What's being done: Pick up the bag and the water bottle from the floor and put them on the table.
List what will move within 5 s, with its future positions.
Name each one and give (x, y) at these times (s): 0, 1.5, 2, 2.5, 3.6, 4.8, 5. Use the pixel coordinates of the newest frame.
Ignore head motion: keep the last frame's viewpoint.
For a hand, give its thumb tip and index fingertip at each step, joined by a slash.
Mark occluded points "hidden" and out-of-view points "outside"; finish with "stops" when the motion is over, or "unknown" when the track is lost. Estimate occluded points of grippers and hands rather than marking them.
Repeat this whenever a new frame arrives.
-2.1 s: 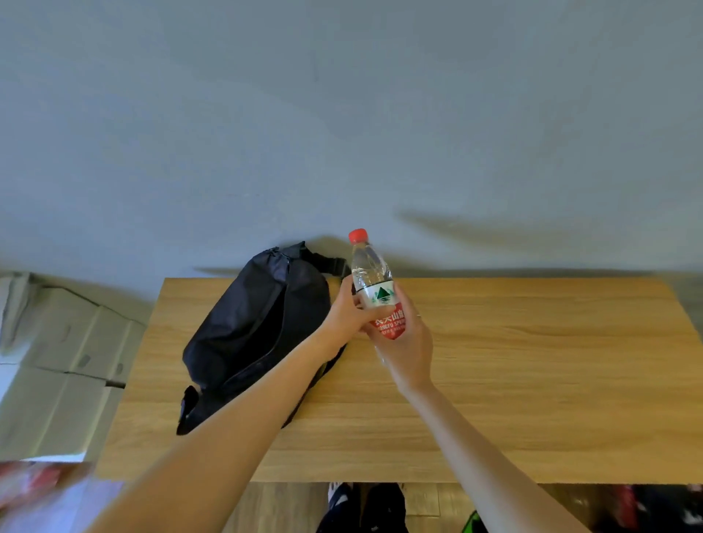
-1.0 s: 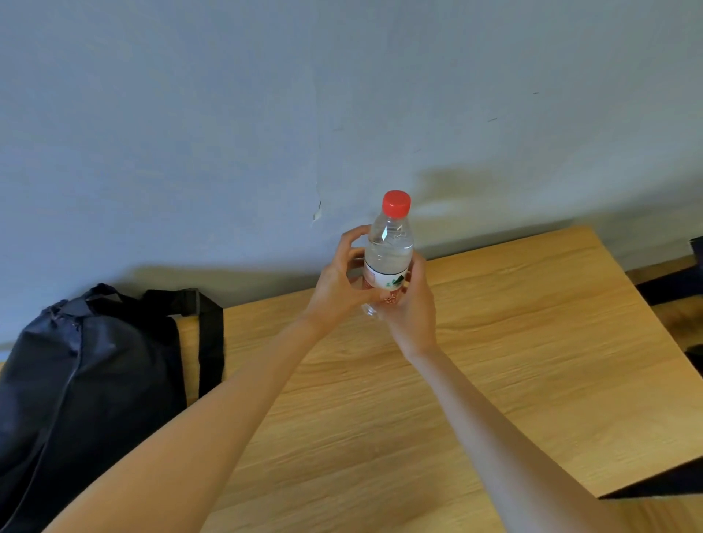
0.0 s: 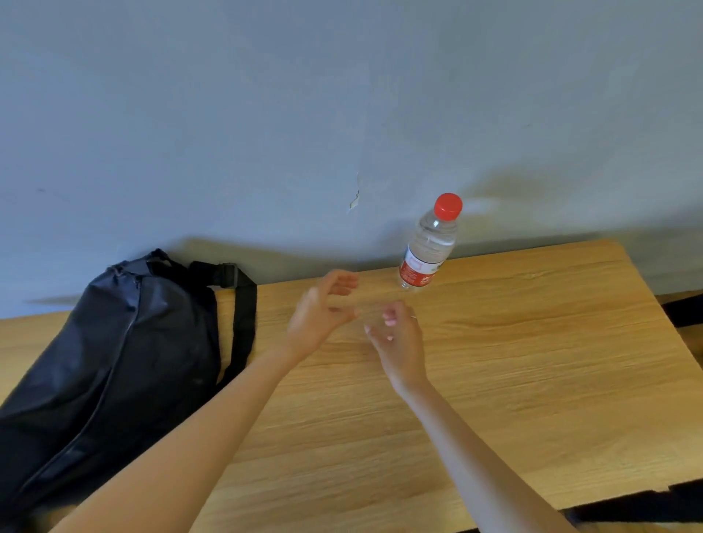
black shoulder bag: (115, 368) (79, 380) (82, 381) (90, 360) (69, 360) hidden hidden
left hand: (361, 311)/(358, 280) outside outside outside outside outside outside
right hand: (365, 326)/(377, 311) (47, 350)/(45, 337) (74, 365)/(58, 327) (70, 364)/(79, 308) (65, 321)/(55, 282) outside outside

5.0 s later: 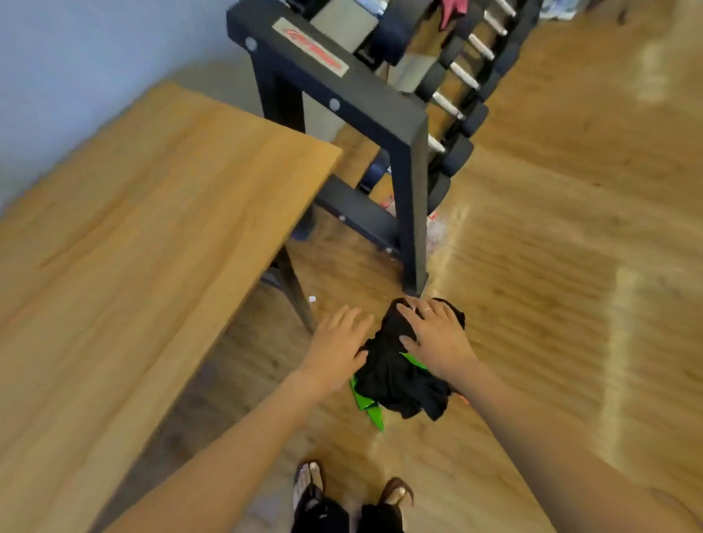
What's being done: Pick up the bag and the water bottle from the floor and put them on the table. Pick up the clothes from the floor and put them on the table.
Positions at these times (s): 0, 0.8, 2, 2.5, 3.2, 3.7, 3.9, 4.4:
bundle of black, green and orange clothes: (404, 368) (404, 368) (405, 389) (403, 389) (415, 369) (428, 332) (358, 276) hidden
black top: (393, 379) (393, 379) (393, 389) (389, 394) (401, 380) (406, 364) (318, 374) hidden
left hand: (366, 345)/(371, 310) (389, 385)/(400, 351) (394, 385)/(400, 347) (395, 385)/(404, 348) (413, 369)/(418, 338) (423, 327)/(415, 266) (376, 280)/(347, 179) outside
right hand: (398, 332)/(397, 299) (419, 355)/(429, 337) (424, 362)/(441, 346) (388, 384)/(410, 351) (406, 357)/(424, 329) (405, 305)/(421, 257) (334, 248)/(351, 167) outside

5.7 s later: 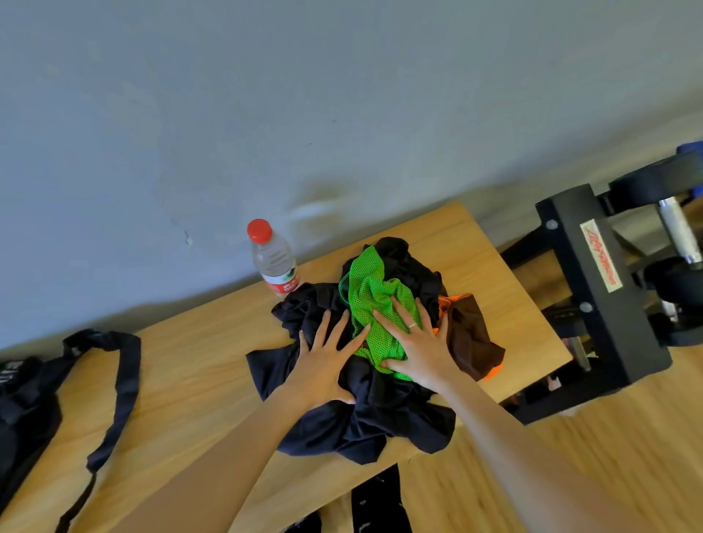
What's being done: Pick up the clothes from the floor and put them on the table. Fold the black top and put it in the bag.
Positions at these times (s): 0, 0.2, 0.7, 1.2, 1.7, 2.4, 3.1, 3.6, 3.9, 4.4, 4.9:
water bottle with red cap: (275, 262) (275, 262) (275, 262) (275, 262) (275, 262) (286, 257) (351, 221) stops
bundle of black, green and orange clothes: (376, 346) (397, 324) (421, 296) (425, 287) (428, 287) (430, 286) (443, 279) stops
black top: (341, 409) (374, 378) (403, 339) (390, 339) (382, 341) (369, 335) (382, 326) (393, 335) (408, 326) (432, 288) (342, 257)
left hand: (355, 400)/(365, 323) (387, 366)/(396, 293) (416, 325)/(425, 256) (383, 316)/(370, 266) (355, 327)/(349, 300) (315, 282)/(277, 253) (365, 263)/(348, 225) (393, 323)/(386, 297) (399, 314)/(395, 310) (403, 249)/(400, 244) (241, 153)/(238, 156)
right hand: (379, 359)/(378, 305) (408, 328)/(407, 278) (436, 291)/(433, 244) (398, 283)/(395, 246) (400, 311)/(402, 298) (340, 289)/(342, 242) (366, 247)/(371, 209) (399, 298)/(399, 290) (409, 274)/(419, 274) (448, 192)/(466, 196) (317, 83)/(334, 75)

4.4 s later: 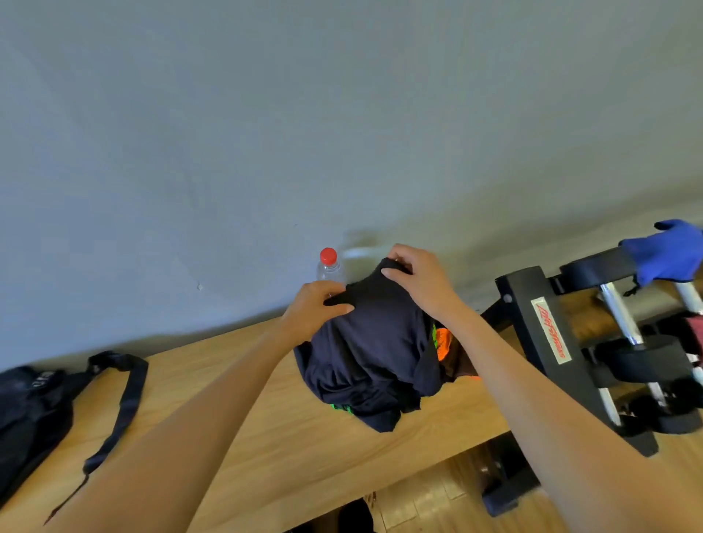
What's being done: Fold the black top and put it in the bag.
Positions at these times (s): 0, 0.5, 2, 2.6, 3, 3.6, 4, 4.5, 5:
black top: (368, 341) (284, 311) (209, 430) (227, 434) (231, 436) (211, 442) (208, 430) (208, 423) (215, 417)
left hand: (351, 309)/(348, 304) (229, 241)/(227, 242) (165, 444)/(156, 400) (181, 431)/(188, 386) (185, 448)/(192, 396) (171, 402)/(161, 371) (129, 375)/(138, 369) (173, 431)/(168, 411) (168, 463)/(163, 441)
right hand: (382, 270)/(390, 275) (275, 207)/(278, 209) (201, 409)/(186, 378) (237, 404)/(236, 381) (224, 423)/(216, 384) (244, 378)/(255, 356) (253, 342)/(255, 343) (219, 403)/(212, 375) (244, 412)/(234, 386)

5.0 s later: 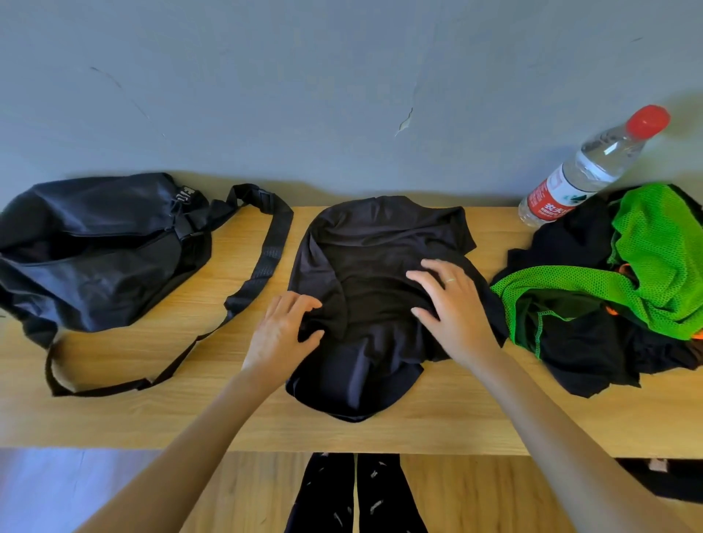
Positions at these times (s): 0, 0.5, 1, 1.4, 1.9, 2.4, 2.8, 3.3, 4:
black top: (373, 302) (385, 302) (385, 304) (401, 282) (503, 209) outside (406, 238) (382, 323) (380, 317)
left hand: (318, 334)/(317, 309) (344, 349)/(351, 321) (323, 336)/(327, 328) (291, 271)/(317, 265) (95, 13)/outside unknown
right hand: (415, 310)/(411, 275) (406, 384)/(418, 357) (427, 369)/(435, 374) (482, 286)/(471, 271) outside unknown

